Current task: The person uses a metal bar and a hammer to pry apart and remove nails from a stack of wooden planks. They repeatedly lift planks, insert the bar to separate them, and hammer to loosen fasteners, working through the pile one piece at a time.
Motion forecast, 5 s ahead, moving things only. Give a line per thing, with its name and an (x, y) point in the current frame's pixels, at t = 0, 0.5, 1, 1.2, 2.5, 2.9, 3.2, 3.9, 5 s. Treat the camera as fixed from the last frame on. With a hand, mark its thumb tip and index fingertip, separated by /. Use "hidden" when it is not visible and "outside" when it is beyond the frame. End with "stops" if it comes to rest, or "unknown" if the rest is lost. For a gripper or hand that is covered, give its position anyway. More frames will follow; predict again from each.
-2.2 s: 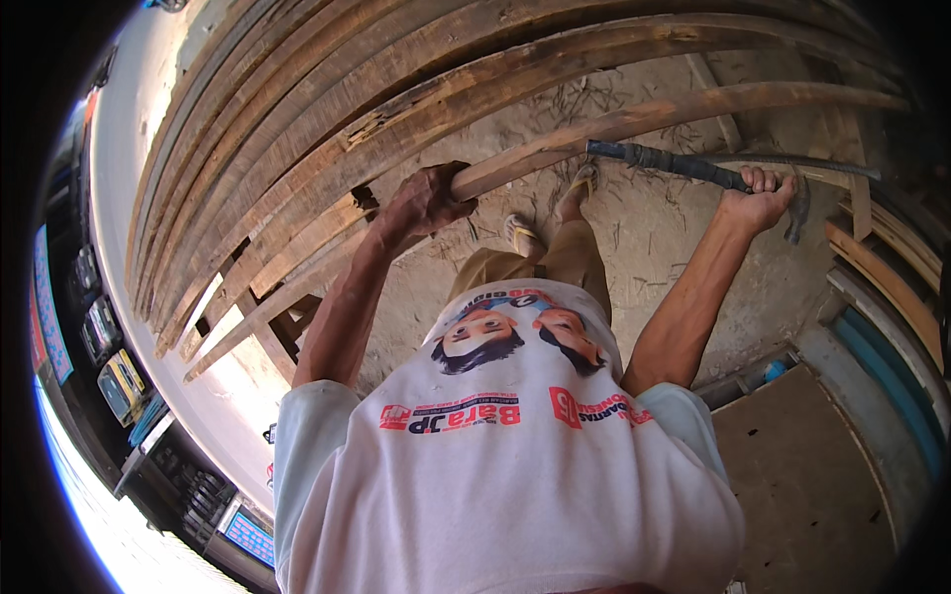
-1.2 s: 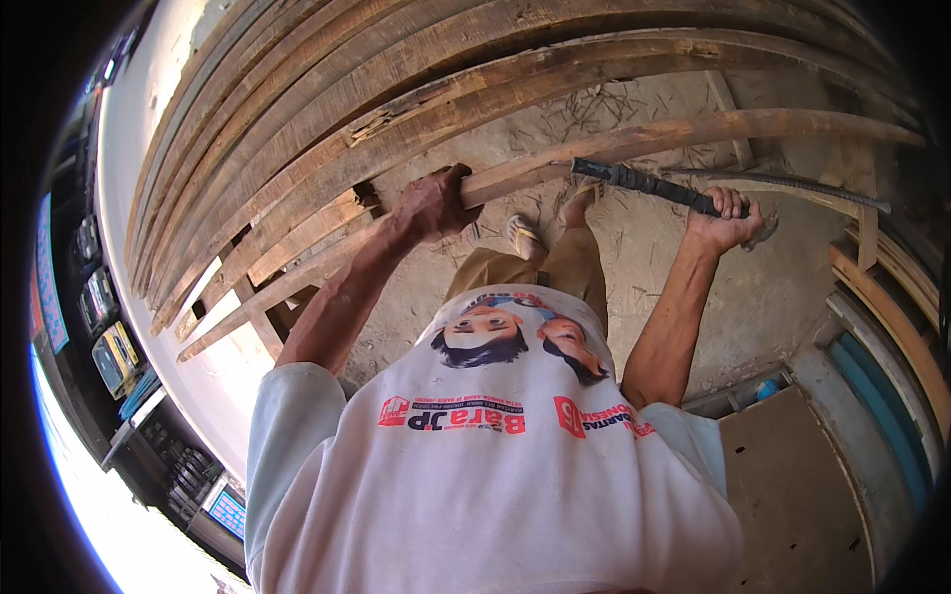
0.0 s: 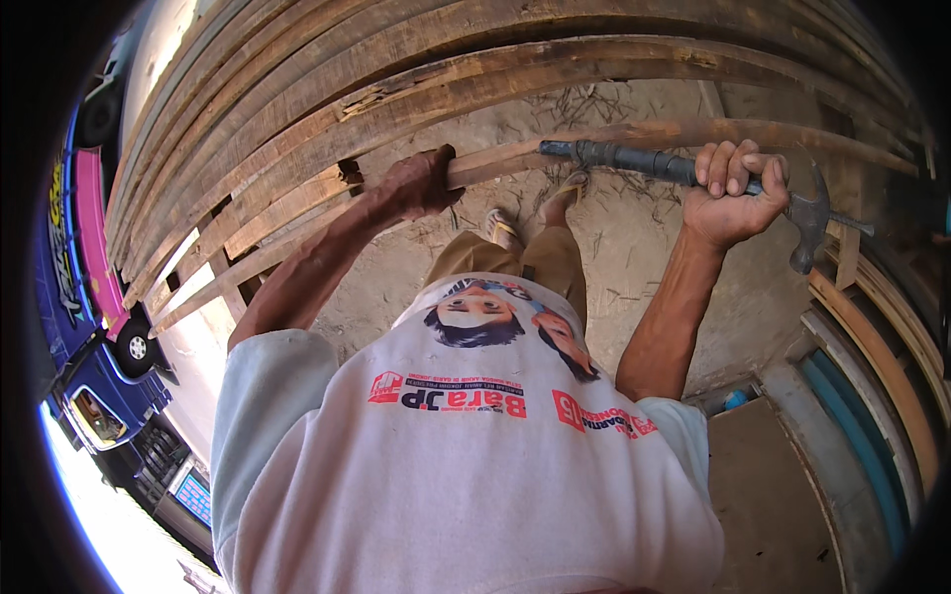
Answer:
claw hammer with dark pipe handle: (689, 172) (677, 152) (434, 174) (378, 213) (684, 209) (587, 237) (711, 528) (575, 251) (628, 310)
long wooden plank: (443, 175) (435, 175) (412, 188) (378, 199) (423, 183) (422, 183) (421, 183) (425, 184) (439, 181)
left hand: (461, 190)/(451, 167) (463, 188)/(452, 164) (465, 184)/(462, 158) (474, 182)/(468, 158) (471, 187)/(459, 162) (476, 184)/(466, 155) (472, 185)/(462, 162) (476, 183)/(468, 159) (456, 182)/(441, 153)
right hand: (773, 165)/(748, 170) (705, 105)/(672, 128) (403, 162)/(412, 158) (381, 210)/(362, 191) (618, 287)/(624, 253) (577, 268)/(588, 280) (648, 460)/(673, 381) (560, 276)/(571, 294) (618, 338)/(635, 336)

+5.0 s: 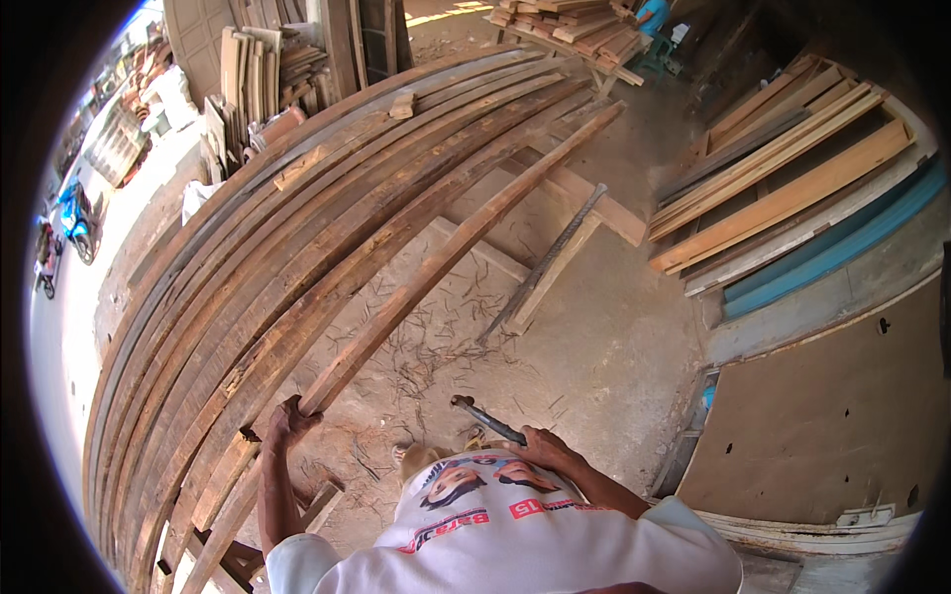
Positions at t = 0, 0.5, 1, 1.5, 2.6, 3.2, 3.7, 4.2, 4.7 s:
claw hammer with dark pipe handle: (498, 426) (582, 423) (565, 393) (614, 356) (650, 333) (718, 154) (653, 146) (675, 136) (644, 136)
long wooden plank: (302, 416) (343, 385) (415, 294) (434, 290) (447, 287) (550, 196) (545, 201) (539, 203) (563, 188)
left hand: (321, 419)/(304, 406) (399, 320)/(387, 295) (469, 246)/(449, 222) (495, 248)/(476, 234) (477, 236)/(453, 218) (594, 171)/(579, 151) (597, 180)/(580, 174) stops
right hand: (504, 448)/(526, 439) (578, 436)/(592, 445) (578, 416)/(589, 418) (611, 360)/(618, 375) (646, 335)/(647, 348) (692, 146)/(689, 145) (650, 142)/(653, 143) (676, 140)/(675, 146) (646, 142)/(644, 141)

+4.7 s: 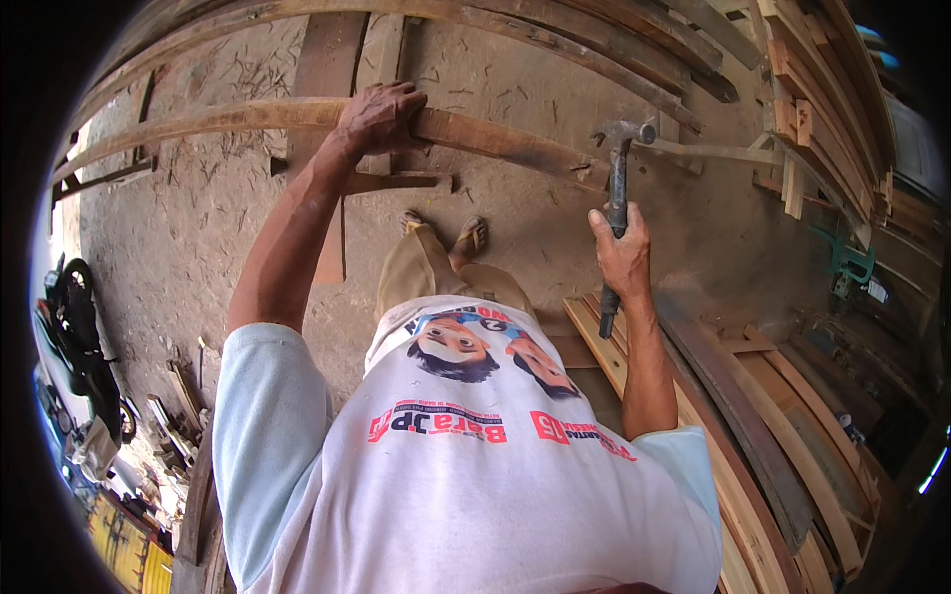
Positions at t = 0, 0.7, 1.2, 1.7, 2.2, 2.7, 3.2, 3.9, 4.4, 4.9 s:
claw hammer with dark pipe handle: (617, 208) (633, 203) (630, 187) (629, 174) (623, 146) (594, 84) (458, 212) (522, 203) (624, 170) (506, 181)
long wooden plank: (163, 128) (303, 113) (437, 121) (441, 124) (445, 119) (188, 123) (167, 113) (163, 114) (171, 110) (167, 104)
left hand: (421, 141)/(414, 106) (436, 129)/(421, 105) (433, 133)/(411, 101) (432, 134)/(412, 101) (429, 126)/(415, 97) (434, 134)/(421, 93) (425, 136)/(407, 101) (415, 137)/(409, 104) stops
right hand: (593, 214)/(609, 213) (629, 213)/(645, 218) (620, 198)/(641, 194) (624, 192)/(640, 191) (629, 161)/(654, 152) (550, 118)/(562, 117) (443, 211)/(440, 203) (501, 172)/(522, 175) (588, 125)/(591, 127) (503, 152)/(528, 159)

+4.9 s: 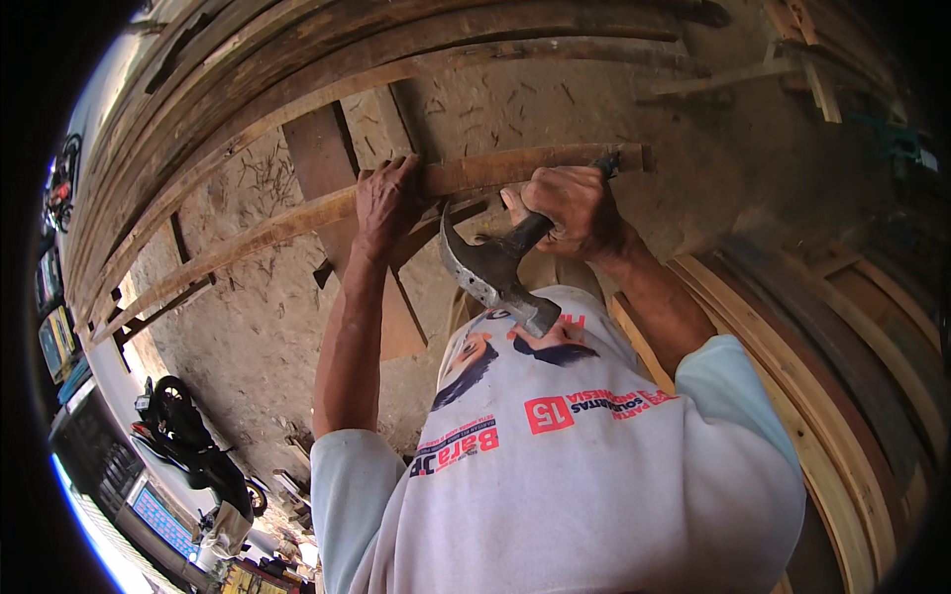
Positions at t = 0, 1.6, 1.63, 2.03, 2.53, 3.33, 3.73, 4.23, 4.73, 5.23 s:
claw hammer with dark pipe handle: (528, 235) (736, 128) (749, 131) (741, 156) (745, 180) (667, 315) (635, 233) (513, 156) (523, 161) (545, 219)
long wooden plank: (193, 269) (191, 267) (192, 267) (186, 278) (185, 291) (143, 306) (149, 295) (156, 288) (159, 284) (153, 292)
left hand: (436, 200)/(418, 169) (434, 191)/(416, 165) (435, 194)/(417, 166) (437, 192)/(419, 163) (473, 182)/(460, 151) (330, 192)/(313, 157) (333, 185)/(316, 158) (336, 186)/(320, 158) (331, 174)/(314, 150) (339, 183)/(322, 156)
right hand: (513, 205)/(540, 204) (773, 81)/(751, 97) (796, 87)/(770, 101) (741, 124)/(729, 133) (735, 148)/(719, 153) (680, 292)/(651, 274) (551, 249)/(565, 210) (490, 226)/(514, 208) (505, 202)/(525, 191) (520, 218)/(542, 223)

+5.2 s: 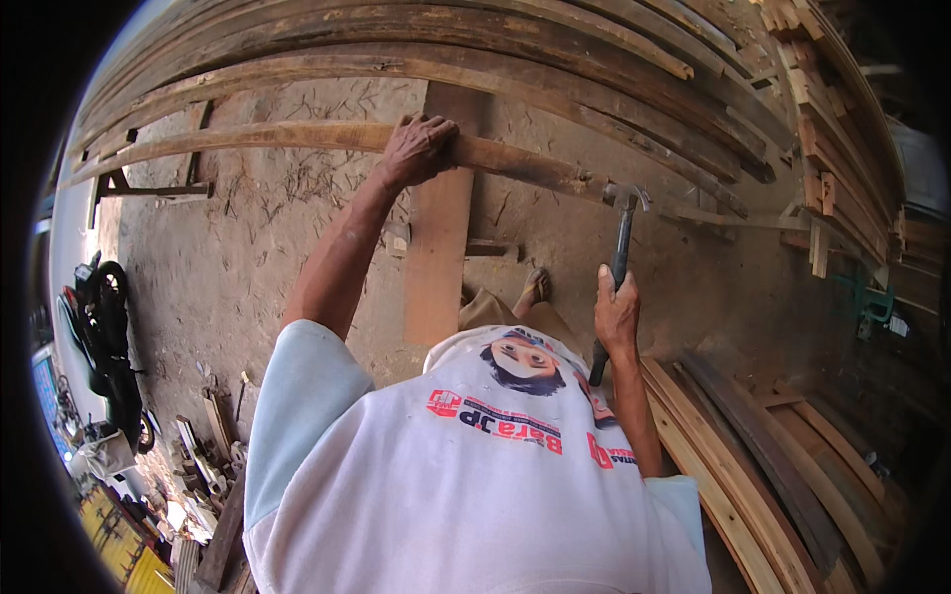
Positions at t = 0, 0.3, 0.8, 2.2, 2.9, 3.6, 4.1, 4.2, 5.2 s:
claw hammer with dark pipe handle: (620, 264) (625, 286) (612, 299) (614, 297) (647, 241) (608, 260) (597, 264) (601, 265) (609, 293)
long wooden plank: (205, 140) (209, 143) (226, 139) (252, 136) (256, 153) (253, 156) (250, 154) (246, 160) (232, 156)
left hand: (450, 155)/(452, 123) (461, 178)/(447, 140) (494, 193)/(486, 158) (513, 191)/(522, 140) (504, 195)/(513, 160) (509, 179)/(516, 157) (510, 188)/(514, 164) (509, 190)/(514, 163) (486, 199)/(514, 167)
right hand: (605, 256)/(612, 267) (614, 297)/(619, 310) (603, 312)/(607, 324) (607, 310)/(610, 321) (626, 259)/(631, 259) (611, 267)/(611, 283) (597, 272)/(595, 285) (588, 276)/(588, 294) (601, 311)/(607, 305)

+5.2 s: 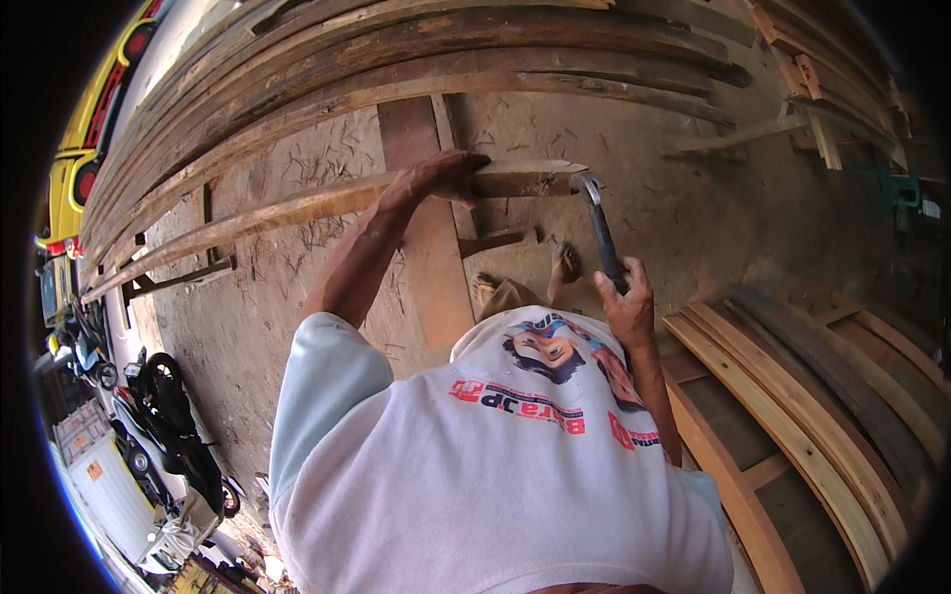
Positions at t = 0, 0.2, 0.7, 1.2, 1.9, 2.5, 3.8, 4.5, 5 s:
claw hammer with dark pipe handle: (608, 252) (616, 248) (651, 214) (512, 92) (569, 94) (594, 86) (647, 162) (647, 194) (638, 212)
long wooden plank: (230, 229) (236, 230) (226, 222) (220, 231) (181, 242) (219, 224) (230, 216) (246, 223) (250, 208)
left hand: (468, 199)/(487, 161) (469, 200)/(483, 167) (473, 184)/(473, 160) (485, 187)/(473, 164) (489, 183)/(484, 165) (496, 181)/(489, 161) (476, 179)/(465, 155) (485, 220)/(468, 171) (460, 221)/(462, 185)
right hand: (604, 272)/(611, 265) (624, 265)/(613, 238) (641, 203)/(643, 202) (476, 79)/(501, 83) (546, 53)/(555, 72) (570, 38)/(583, 60) (617, 144)/(625, 153) (623, 183)/(631, 196) (614, 201)/(622, 209)

